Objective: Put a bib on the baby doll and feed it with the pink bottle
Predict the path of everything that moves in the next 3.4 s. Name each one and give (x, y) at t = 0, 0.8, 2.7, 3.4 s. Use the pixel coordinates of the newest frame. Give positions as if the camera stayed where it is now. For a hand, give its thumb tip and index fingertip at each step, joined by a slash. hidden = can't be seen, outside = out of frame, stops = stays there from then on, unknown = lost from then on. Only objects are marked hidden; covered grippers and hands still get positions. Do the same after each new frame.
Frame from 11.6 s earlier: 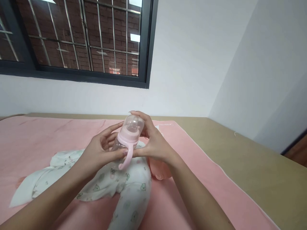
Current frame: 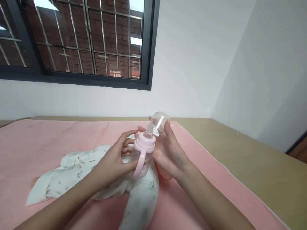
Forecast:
pink baby bottle: (142, 152) (116, 136) hidden (113, 133)
clear bottle cap: (159, 123) (179, 121) (181, 143) (180, 143)
left hand: (147, 158)/(139, 132) (121, 139)/(115, 113) unknown
right hand: (166, 118)/(146, 119) (175, 123)/(177, 121) (186, 134)/(188, 136) (191, 135)/(192, 137)

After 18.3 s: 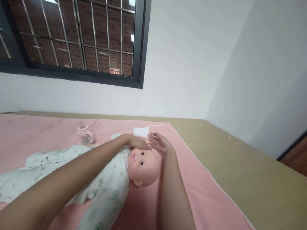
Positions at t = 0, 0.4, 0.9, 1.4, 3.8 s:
white folded tissue: (141, 132) (141, 132) (137, 139) (116, 146) (128, 155)
left hand: (151, 151)/(146, 155) (137, 135)/(138, 139) (127, 130)/(132, 124) (114, 147)/(115, 142) (120, 154)/(136, 161)
right hand: (155, 133)/(152, 134) (150, 132)/(148, 133) (134, 127)/(141, 129) (119, 139)/(128, 132) (145, 141)/(147, 144)

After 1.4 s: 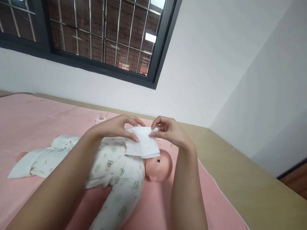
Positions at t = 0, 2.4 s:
white folded tissue: (142, 141) (145, 151)
left hand: (140, 142)/(139, 137) (137, 149)/(152, 158)
right hand: (148, 136)/(154, 131) (157, 140)/(158, 144)

